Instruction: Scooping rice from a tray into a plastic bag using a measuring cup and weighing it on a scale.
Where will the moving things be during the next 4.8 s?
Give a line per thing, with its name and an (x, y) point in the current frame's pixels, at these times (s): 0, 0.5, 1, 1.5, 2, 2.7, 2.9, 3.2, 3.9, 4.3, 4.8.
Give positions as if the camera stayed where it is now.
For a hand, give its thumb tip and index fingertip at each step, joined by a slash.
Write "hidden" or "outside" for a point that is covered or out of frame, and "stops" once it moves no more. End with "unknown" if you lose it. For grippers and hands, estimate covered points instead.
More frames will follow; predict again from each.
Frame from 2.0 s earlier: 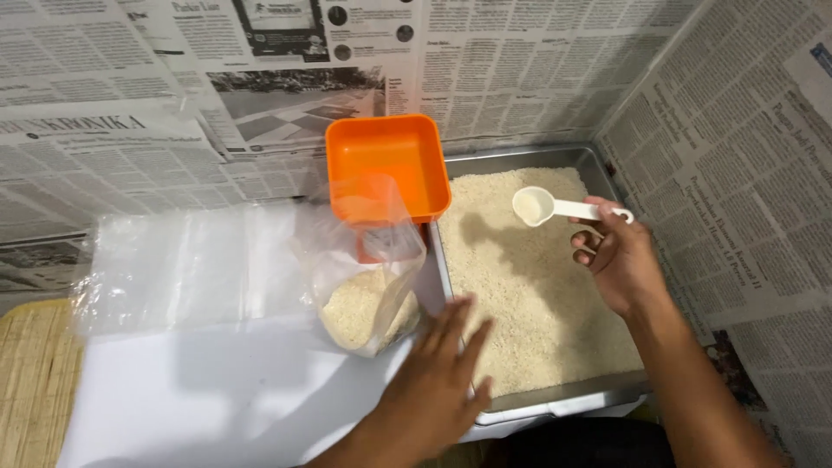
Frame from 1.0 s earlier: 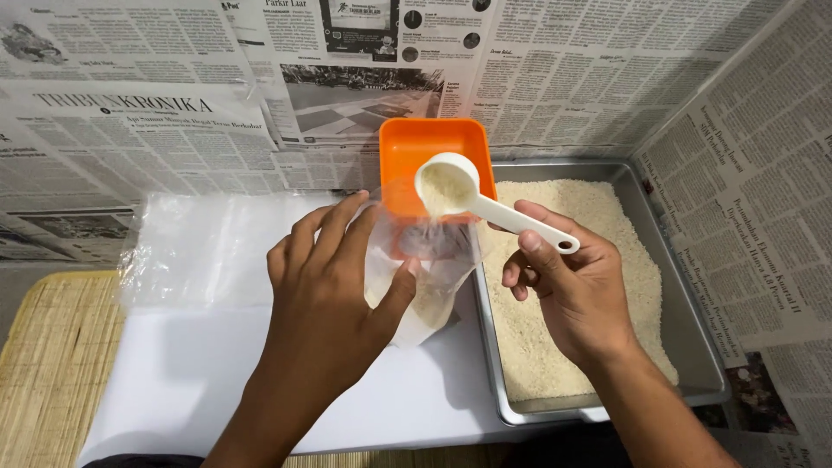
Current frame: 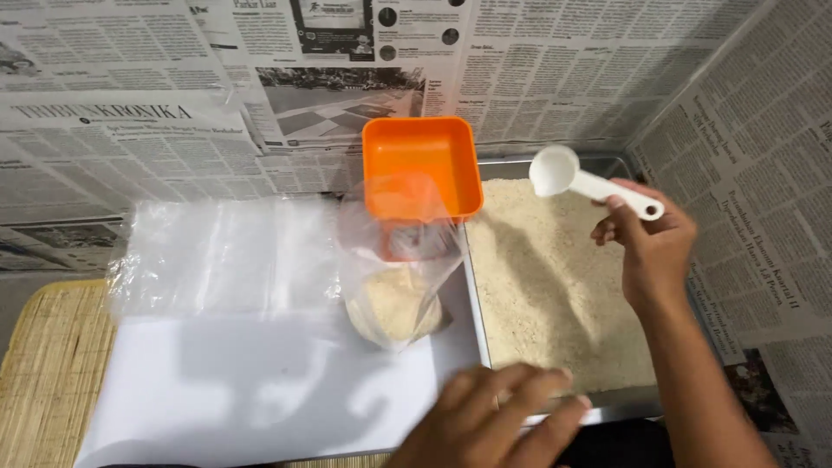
white plastic measuring scoop: (580, 181) (581, 245) (551, 251) (586, 211) (520, 183) (441, 226) (482, 206) (587, 189) (552, 251) (562, 222) (522, 213)
left hand: (567, 424)/(582, 403) (510, 368)/(501, 310) (513, 371)/(503, 316) (526, 391)/(518, 335) (408, 297)/(401, 240) (376, 271)/(343, 212) (387, 274)/(357, 207) (546, 411)/(565, 354) (532, 382)/(533, 334) (500, 355)/(510, 325) (404, 334)/(391, 275)
right hand: (613, 203)/(613, 183) (604, 258)/(601, 241) (579, 247)/(571, 250) (635, 208)/(611, 204) (571, 202)/(552, 183) (486, 266)/(475, 239) (525, 243)/(517, 216) (621, 194)/(618, 188) (575, 239)/(568, 243) (602, 212)/(588, 212) (587, 212)/(562, 201)

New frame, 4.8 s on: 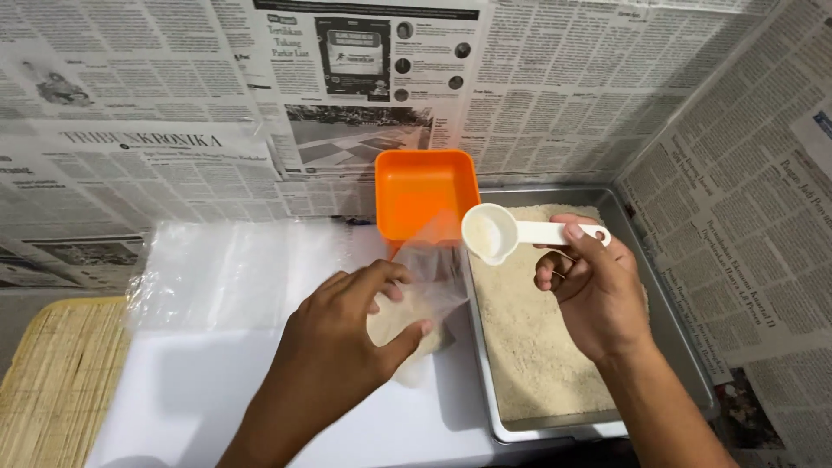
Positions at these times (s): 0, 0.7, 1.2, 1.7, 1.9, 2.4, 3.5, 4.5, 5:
white plastic measuring scoop: (520, 233) (469, 251) (456, 269) (541, 296) stops
clear plastic bag of rice: (413, 304) (404, 300) (402, 306) (398, 303) (400, 305) (403, 313) (393, 327) (393, 304) (394, 304)
left hand: (415, 338)/(405, 283) (357, 280)/(352, 255) (356, 283)/(352, 255) (329, 334)/(340, 300) (366, 328)/(357, 288) (347, 334)/(355, 318) (345, 337)/(357, 329) (363, 320)/(354, 299) (361, 321)/(358, 293)
right hand: (577, 231)/(556, 221) (508, 271)/(503, 250) (492, 314)/(479, 300) (539, 313)/(536, 273) (442, 346)/(457, 317) (452, 328)/(444, 298) (453, 327)/(443, 324) (435, 342)/(421, 313) (441, 339)/(437, 286)

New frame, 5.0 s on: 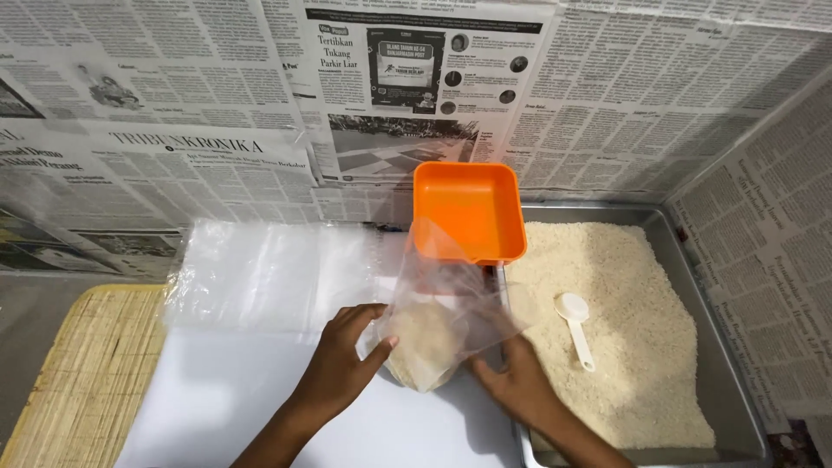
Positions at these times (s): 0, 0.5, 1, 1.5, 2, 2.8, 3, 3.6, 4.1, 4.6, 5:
clear plastic bag of rice: (428, 328) (426, 328) (425, 336) (427, 334) (417, 355) (423, 351) (432, 349) (438, 341) (435, 317) (485, 142) (481, 128)
left hand: (392, 343)/(389, 312) (411, 391)/(397, 322) (408, 386)/(399, 322) (406, 361)/(403, 323) (373, 357)/(386, 341) (376, 347)/(383, 336) (378, 344)/(384, 339) (390, 359)/(389, 305) (383, 321)/(382, 316) (399, 101)/(400, 105) (420, 109)/(428, 103)
right hand: (474, 365)/(471, 309) (454, 354)/(463, 335) (458, 358)/(454, 332) (461, 356)/(464, 330) (462, 350)/(465, 344) (465, 354)/(467, 347) (483, 348)/(480, 341) (487, 354)/(481, 307) (492, 313)/(488, 316) (571, 112)/(572, 125) (550, 111)/(547, 117)

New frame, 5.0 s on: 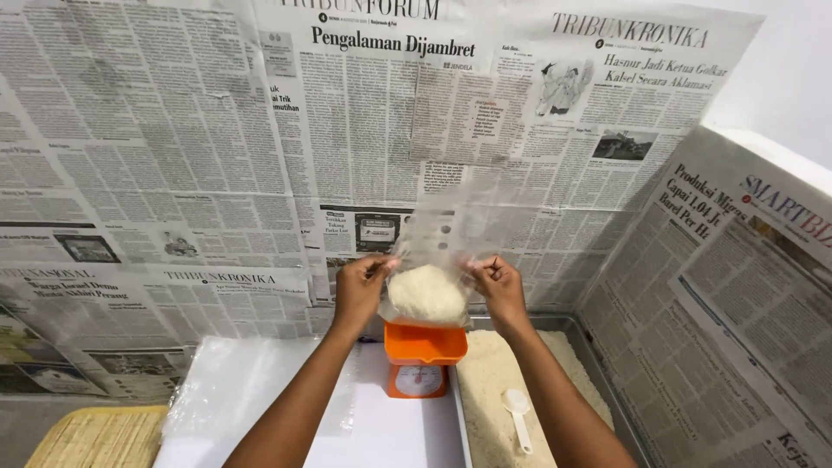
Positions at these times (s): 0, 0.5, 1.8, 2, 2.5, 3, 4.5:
clear plastic bag of rice: (429, 276) (428, 286) (427, 286) (425, 284) (412, 380) (406, 437) (433, 450)
left hand: (391, 265)/(396, 261) (391, 279)/(391, 274) (405, 253)/(404, 250) (408, 250)/(405, 250) (380, 347)/(377, 343) (369, 438)/(365, 437) (405, 388)/(391, 388)
right hand: (472, 264)/(471, 268) (462, 273)/(465, 275) (465, 252)/(467, 248) (471, 251)/(474, 251) (482, 339)/(488, 340) (462, 435)/(459, 432) (468, 405)/(459, 398)

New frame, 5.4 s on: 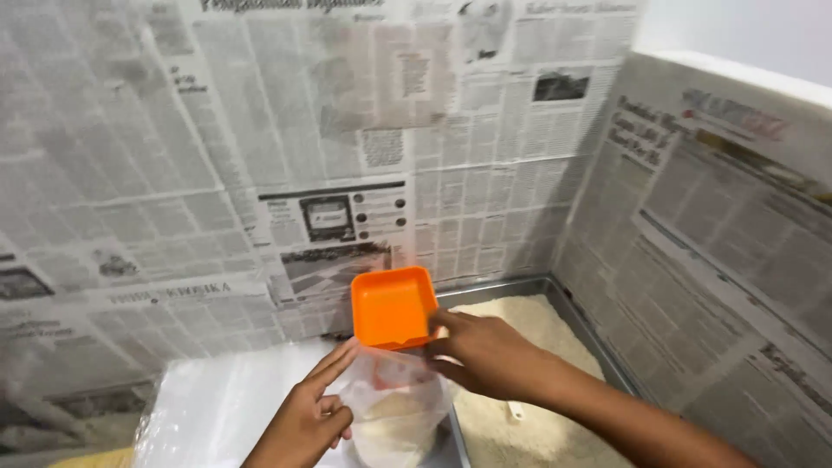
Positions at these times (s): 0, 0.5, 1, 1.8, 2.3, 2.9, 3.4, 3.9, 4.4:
white plastic measuring scoop: (515, 408) (510, 383) (516, 375) (531, 391) (507, 341) (411, 368) (512, 317) (547, 398) (546, 396)
left hand: (346, 421)/(360, 355) (353, 423)/(364, 359) (364, 414)/(372, 354) (366, 404)/(367, 364) (369, 418)/(377, 364) (362, 421)/(365, 354) stops
right hand: (440, 367)/(433, 361) (517, 392)/(540, 399) (530, 393)/(536, 389) (550, 380)/(553, 384) (537, 341)/(529, 345) (444, 375)/(443, 357) (544, 329)/(538, 308) (568, 403)/(561, 389) (572, 406)/(559, 400)

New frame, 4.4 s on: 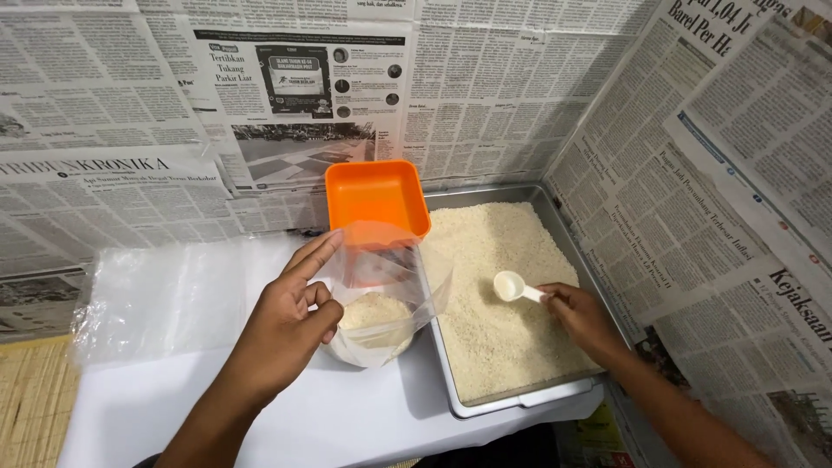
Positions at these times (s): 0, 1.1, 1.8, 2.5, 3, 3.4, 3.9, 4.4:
white plastic measuring scoop: (524, 291) (422, 247) (526, 201) (512, 290) (526, 288) (522, 261) (462, 243) (431, 254)
left hand: (338, 315)/(347, 242) (330, 316)/(336, 243) (330, 321)/(335, 248) (334, 316)/(340, 243) (334, 317)/(339, 237) (333, 318)/(331, 231) stops
right hand: (548, 301)/(535, 294) (456, 262)/(446, 238) (552, 216)/(548, 190) (522, 299)/(520, 283) (544, 301)/(539, 289) (546, 278)/(534, 266) (493, 263)/(485, 237) (469, 276)/(457, 250)

